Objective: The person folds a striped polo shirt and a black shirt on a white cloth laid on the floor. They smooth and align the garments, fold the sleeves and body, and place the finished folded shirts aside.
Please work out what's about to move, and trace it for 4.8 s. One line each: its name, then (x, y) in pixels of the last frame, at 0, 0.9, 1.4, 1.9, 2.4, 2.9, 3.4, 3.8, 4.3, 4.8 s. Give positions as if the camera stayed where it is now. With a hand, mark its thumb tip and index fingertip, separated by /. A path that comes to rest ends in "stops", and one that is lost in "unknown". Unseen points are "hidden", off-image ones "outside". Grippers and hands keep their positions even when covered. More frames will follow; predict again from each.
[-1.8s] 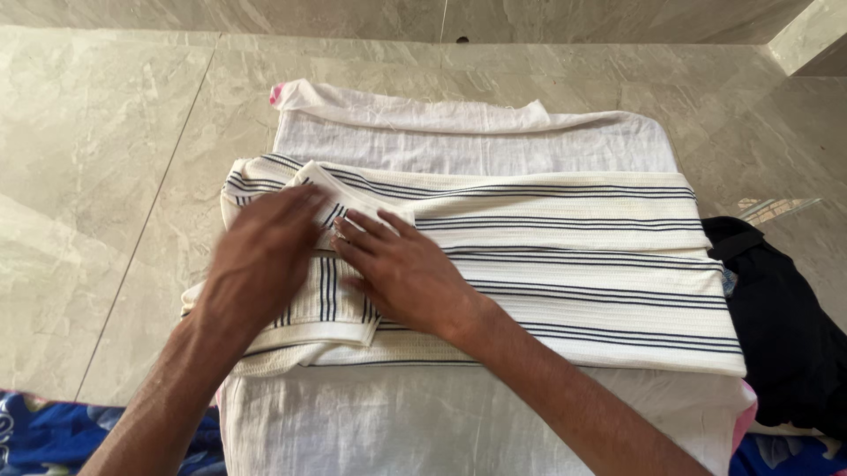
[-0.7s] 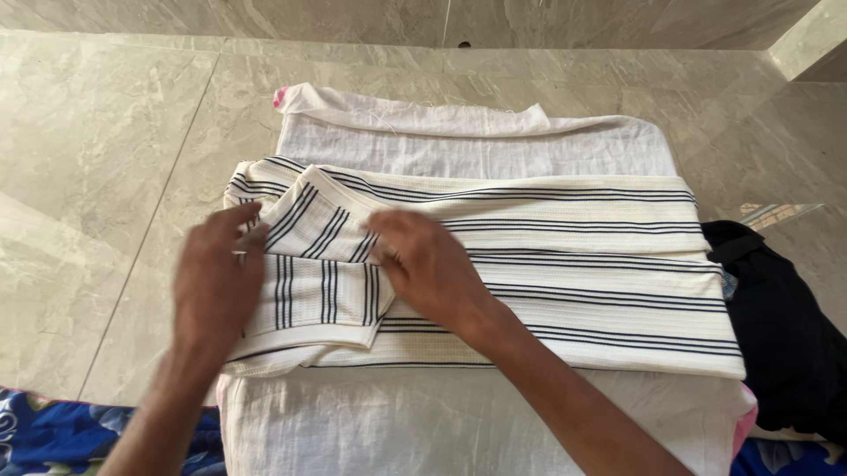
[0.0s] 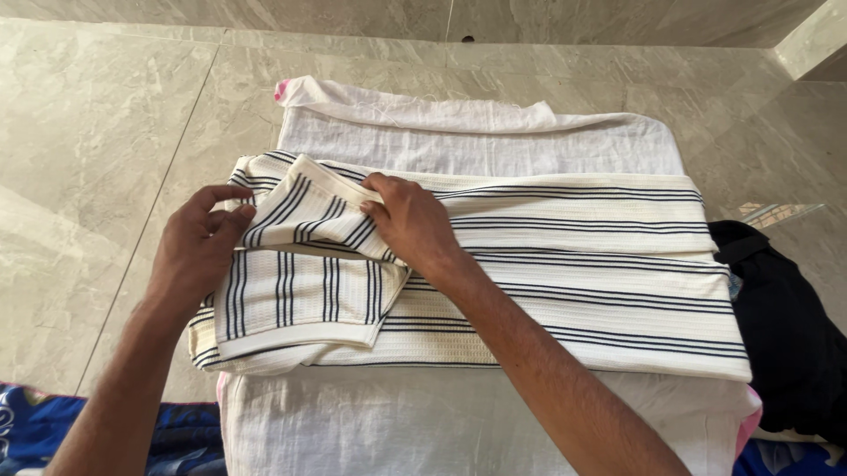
cream striped polo shirt: (492, 264) (496, 269) (485, 244) (480, 270) (470, 257) (478, 266) (480, 264) (476, 263) (445, 253) (476, 265)
left hand: (251, 210)/(250, 198) (335, 271)/(327, 219) (330, 274)/(320, 222) (338, 253)/(321, 215) (658, 244)/(658, 236) (655, 237)/(644, 240) (645, 262)/(636, 239) (464, 210)/(478, 197) (386, 148)/(366, 150) (397, 285)/(383, 271)
right hand: (362, 206)/(369, 193) (354, 322)/(337, 259) (415, 312)/(408, 234) (698, 255)/(688, 227) (706, 243)/(706, 230) (720, 268)/(721, 257) (722, 238)/(710, 213) (563, 206)/(554, 182) (551, 172)/(572, 168) (609, 327)/(617, 309)

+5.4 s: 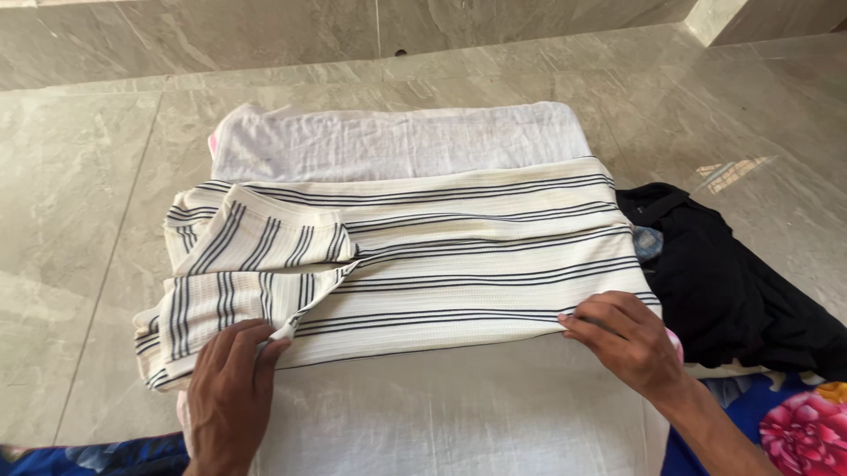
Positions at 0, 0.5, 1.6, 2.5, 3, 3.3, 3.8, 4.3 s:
left hand: (281, 342)/(268, 331) (291, 377)/(252, 327) (293, 304)/(277, 262) (398, 266)/(395, 244) (445, 279)/(431, 234) (445, 280)/(422, 230) (443, 276)/(407, 227) (637, 281)/(614, 230)
right hand: (565, 335)/(562, 319) (589, 311)/(589, 295) (574, 259)/(567, 228) (496, 221)/(496, 193) (460, 228)/(454, 189) (488, 228)/(486, 183) (627, 214)/(598, 228) (623, 199)/(638, 207)

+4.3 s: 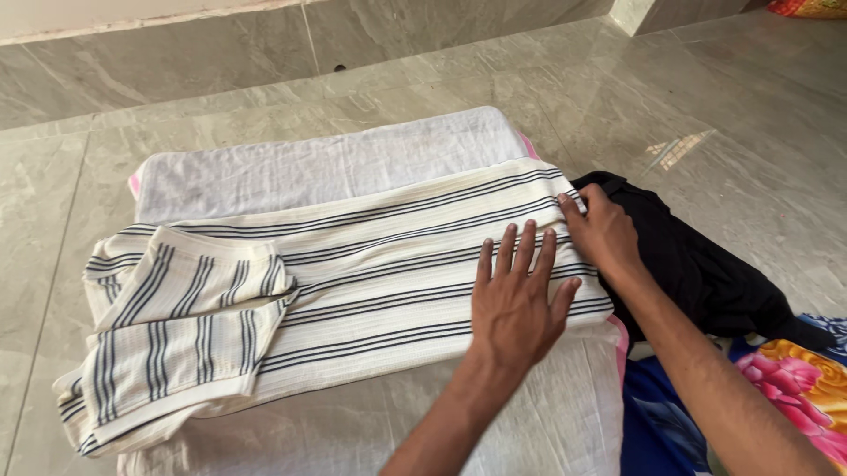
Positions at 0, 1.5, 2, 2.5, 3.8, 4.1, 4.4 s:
cream striped polo shirt: (357, 294) (353, 291) (340, 297) (352, 299) (326, 297) (300, 300) (300, 303)
left hand: (573, 282)/(547, 234) (540, 173)/(545, 162) (540, 177)/(541, 171) (505, 208)/(467, 177) (490, 227)/(464, 195) (436, 187)/(433, 190) (468, 192)/(433, 183)
right hand: (561, 199)/(578, 204) (606, 294)/(601, 292) (598, 301)/(591, 310) (606, 263)/(596, 253) (629, 190)/(539, 192) (437, 275)/(439, 232) (454, 303)/(472, 258)

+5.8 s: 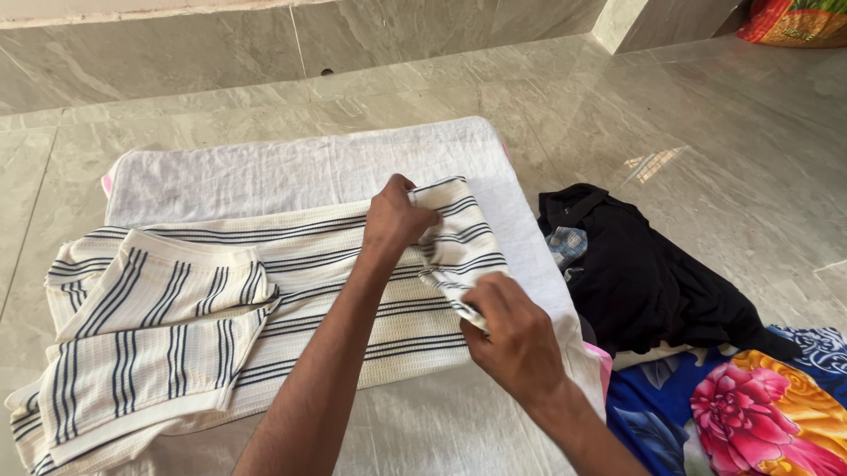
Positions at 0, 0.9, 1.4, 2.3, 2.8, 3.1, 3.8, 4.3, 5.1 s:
cream striped polo shirt: (285, 311) (281, 308) (276, 309) (273, 309) (271, 308) (270, 308) (298, 307) (276, 313) (205, 342)
left hand: (435, 218)/(411, 191) (431, 232)/(412, 239) (410, 227)/(394, 229) (475, 223)/(462, 186) (476, 219)/(467, 185) (472, 216)/(463, 183) (326, 239)/(335, 210) (310, 239)/(328, 215) (275, 273)/(281, 243)
right hand: (466, 315)/(468, 297) (444, 322)/(456, 310) (420, 329)/(426, 322) (430, 358)/(455, 302) (454, 305)/(476, 263) (473, 280)/(494, 248) (469, 248)/(484, 229) (412, 236)/(412, 205) (291, 256)/(285, 229)

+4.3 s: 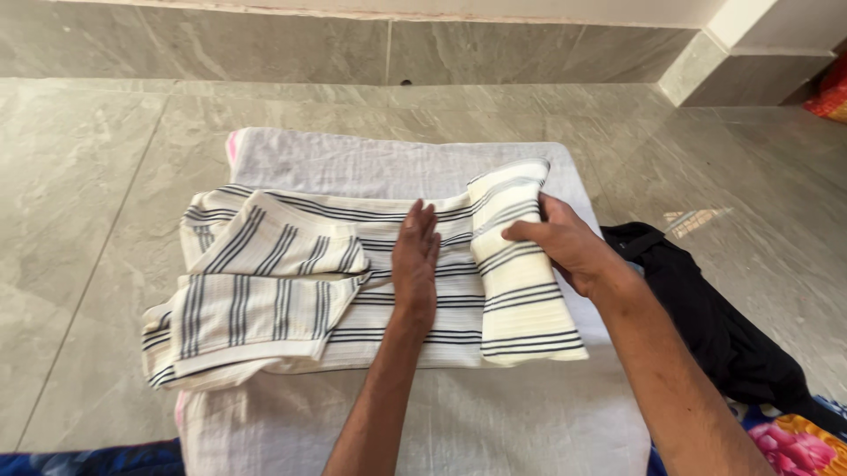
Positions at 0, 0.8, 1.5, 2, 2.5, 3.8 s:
cream striped polo shirt: (364, 280) (307, 292) (289, 276) (267, 280) (281, 284) (85, 271)
left hand: (409, 218)/(420, 201) (382, 242)/(386, 217) (267, 256)/(219, 224) (180, 264)/(160, 232) (174, 268)/(165, 261) (106, 264)/(163, 230)
right hand: (506, 231)/(504, 204) (397, 229)/(390, 205) (290, 277)/(302, 229) (224, 288)/(243, 228) (327, 244)/(360, 206) outside

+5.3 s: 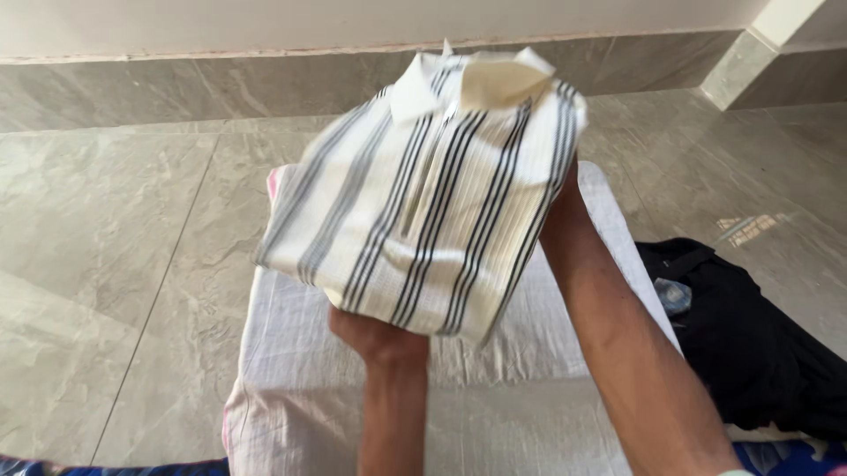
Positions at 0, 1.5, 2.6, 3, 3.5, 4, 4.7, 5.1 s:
cream striped polo shirt: (430, 198) (461, 263) (475, 273) (475, 281) (479, 277) (471, 278) stops
left hand: (340, 268)/(362, 243) (531, 294)/(489, 246) (454, 235)/(454, 237) (451, 187)/(435, 176) (450, 155)/(433, 141) (448, 167)/(440, 162) (455, 177)/(455, 173) (459, 181)/(454, 177)
right hand: (528, 98)/(494, 97) (452, 150)/(462, 154) (478, 177)/(481, 173) (478, 180)/(475, 147) (473, 181)/(468, 167) (477, 212)/(478, 167) (516, 196)/(496, 184) (472, 192)/(474, 182)

